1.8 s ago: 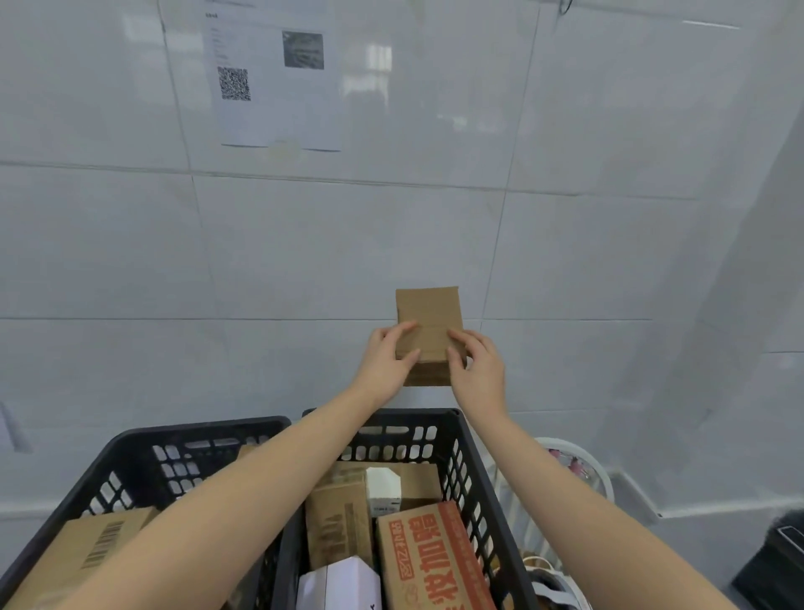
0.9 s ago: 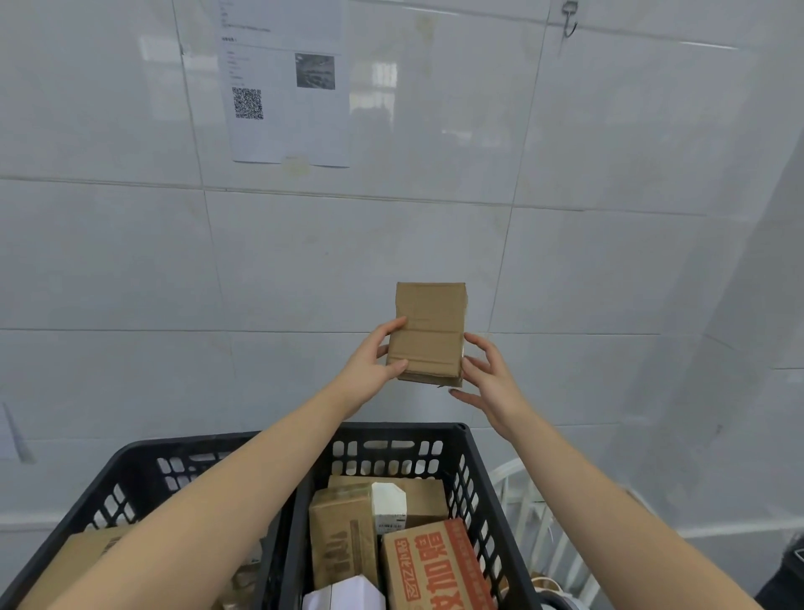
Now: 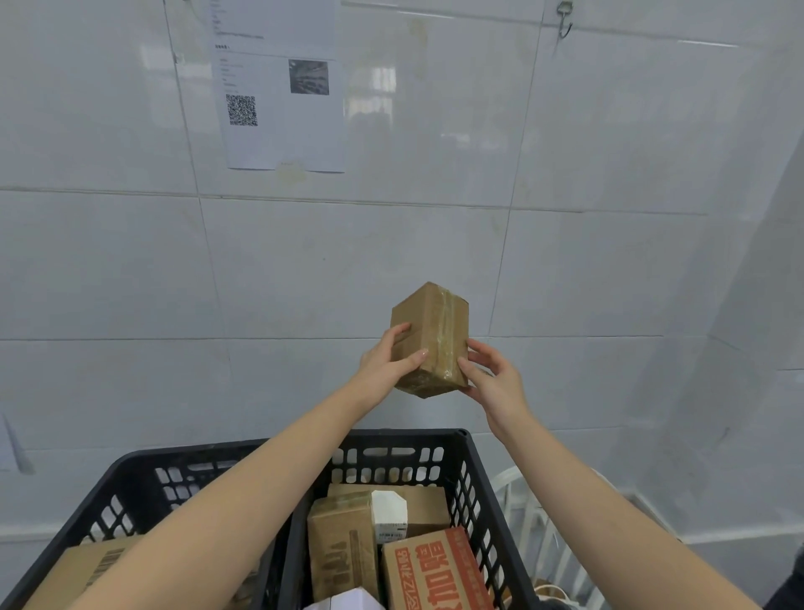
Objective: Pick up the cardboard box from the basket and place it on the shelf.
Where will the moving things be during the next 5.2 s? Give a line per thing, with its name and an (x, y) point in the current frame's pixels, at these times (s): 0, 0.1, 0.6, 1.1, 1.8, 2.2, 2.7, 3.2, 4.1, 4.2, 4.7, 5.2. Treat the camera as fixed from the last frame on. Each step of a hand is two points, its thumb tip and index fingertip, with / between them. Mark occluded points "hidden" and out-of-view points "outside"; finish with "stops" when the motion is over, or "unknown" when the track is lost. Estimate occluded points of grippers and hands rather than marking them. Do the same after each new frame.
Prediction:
small brown cardboard box with shipping label: (430, 340) (427, 342) (422, 349) (438, 344) (460, 342) (622, 387) outside outside hidden hidden hidden hidden
left hand: (431, 347)/(411, 323) (421, 352)/(407, 325) (399, 351)/(408, 324) (428, 355)/(413, 325) (446, 367)/(456, 336) (598, 415)/(616, 377) outside outside unknown
right hand: (459, 360)/(465, 342) (455, 361)/(460, 342) (447, 355)/(454, 339) (447, 368)/(465, 335) (488, 373)/(492, 338) (692, 443)/(708, 415) outside unknown

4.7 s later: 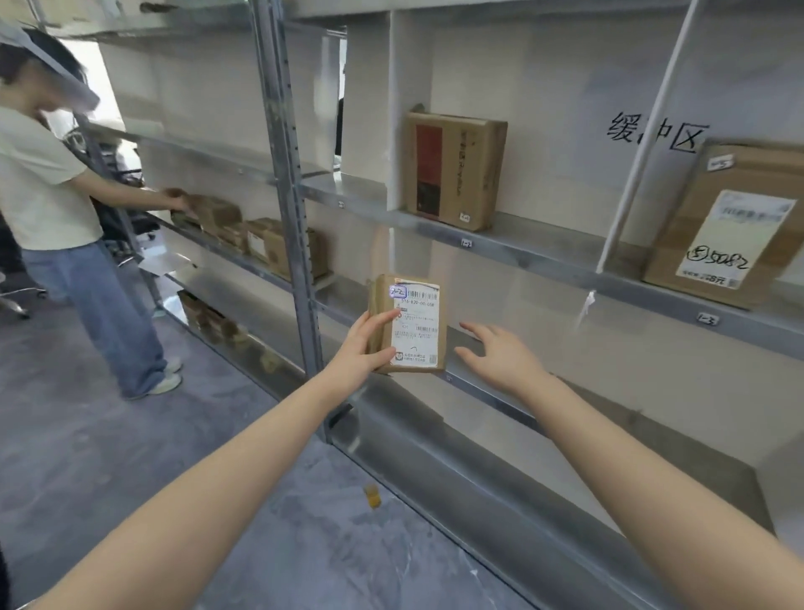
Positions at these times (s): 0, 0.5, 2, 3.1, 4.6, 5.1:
small brown cardboard box with shipping label: (408, 323) (371, 301) (421, 314) (424, 315) (455, 349) hidden
left hand: (398, 349)/(402, 310) (369, 325)/(383, 296) (407, 334)/(422, 317) (404, 346)/(415, 323) outside unknown
right hand: (458, 347)/(462, 322) (423, 341)/(436, 325) (434, 339)/(440, 324) (431, 355)/(438, 336) outside unknown

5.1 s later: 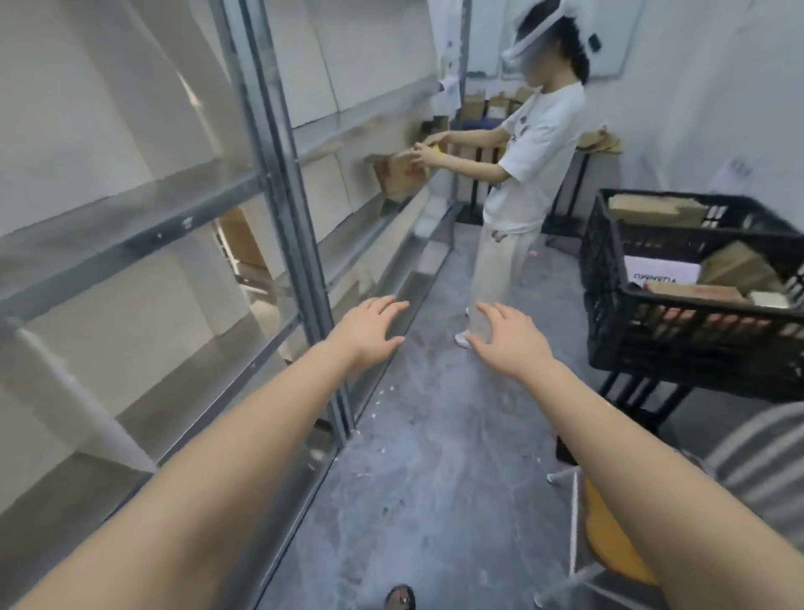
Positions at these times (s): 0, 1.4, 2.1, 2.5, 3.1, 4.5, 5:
cardboard box with red print: (693, 297) (693, 297) (693, 297) (691, 297) (738, 255) (778, 133) (774, 143)
left hand: (404, 335)/(404, 298) (645, 214)/(669, 208) (667, 254)/(697, 257) (670, 273)/(699, 279) (703, 244)/(738, 240) (729, 154)/(770, 126) (739, 145)/(779, 125)
right hand: (469, 332)/(480, 301) (678, 251)/(710, 252) (676, 273)/(711, 287) (678, 292)/(709, 305) (710, 262)/(743, 257) (742, 148)/(775, 151) (742, 158)/(762, 148)

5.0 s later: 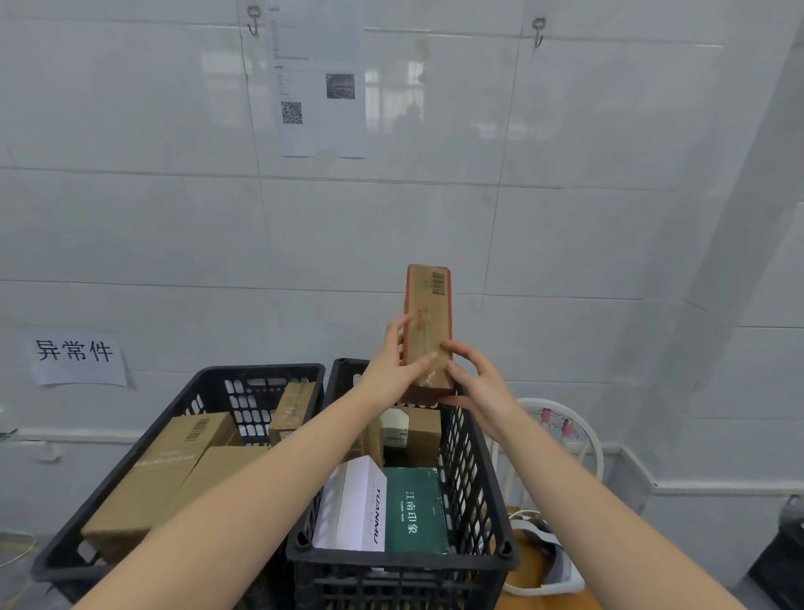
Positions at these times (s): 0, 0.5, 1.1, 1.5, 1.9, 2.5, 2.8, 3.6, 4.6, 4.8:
cardboard box with red print: (428, 332) (424, 334) (438, 337) (457, 337) (493, 334) (585, 354) (768, 406) hidden hidden hidden
left hand: (434, 355)/(413, 316) (418, 364)/(406, 315) (439, 362)/(418, 315) (428, 375)/(438, 339) (473, 376)/(478, 334) (550, 377)/(564, 348) (707, 421)/(745, 397) unknown
right hand: (446, 362)/(441, 343) (438, 368)/(450, 347) (451, 368)/(453, 345) (484, 377)/(485, 346) (524, 377)/(533, 341) (641, 394)/(656, 379) outside unknown

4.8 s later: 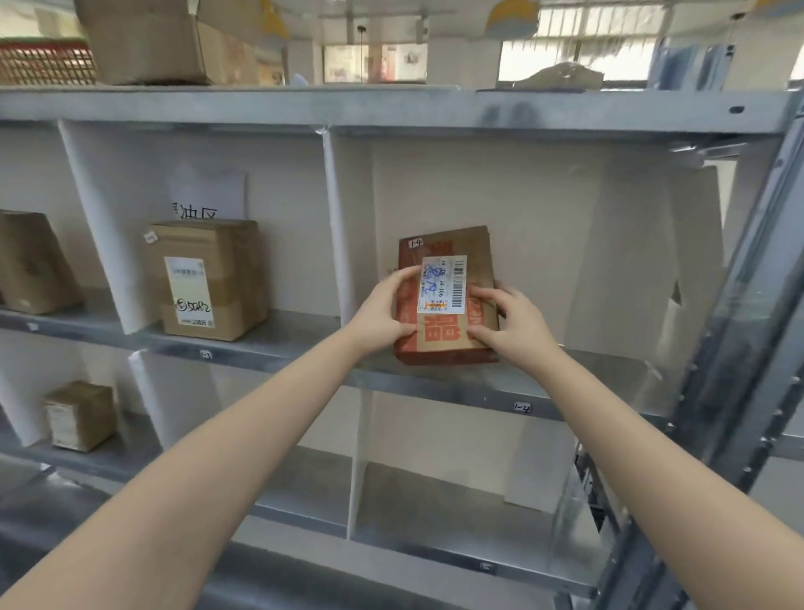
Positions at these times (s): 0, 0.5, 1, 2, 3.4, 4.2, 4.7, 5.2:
cardboard box with red print: (446, 296) (440, 307) (436, 304) (432, 309) hidden hidden hidden hidden
left hand: (414, 329)/(419, 271) (398, 361)/(418, 312) (397, 353)/(395, 306) (472, 402)/(484, 375) unknown
right hand: (469, 331)/(472, 292) (464, 363)/(464, 320) (472, 360)/(467, 325) (546, 411)/(553, 377) unknown

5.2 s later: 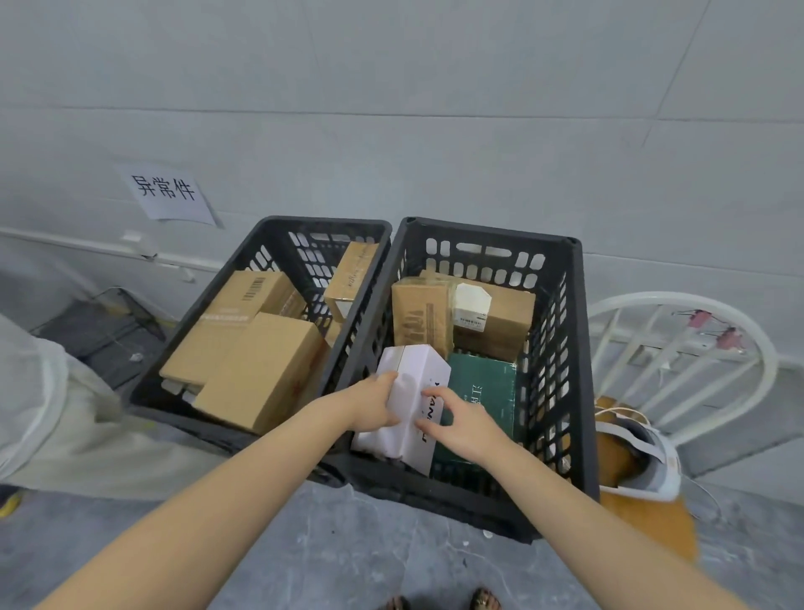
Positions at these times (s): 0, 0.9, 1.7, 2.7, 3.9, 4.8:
white YUANMU cardboard box: (406, 406) (422, 399) (469, 214) (492, 112) (501, 135) outside
left hand: (400, 415)/(395, 366) (411, 418)/(406, 369) (438, 255)/(448, 196) (474, 158)/(479, 93) (467, 190)/(482, 119) outside
right hand: (417, 417)/(421, 390) (443, 422)/(438, 388) (491, 264)/(495, 201) (512, 168)/(538, 110) (509, 197)/(530, 135) outside

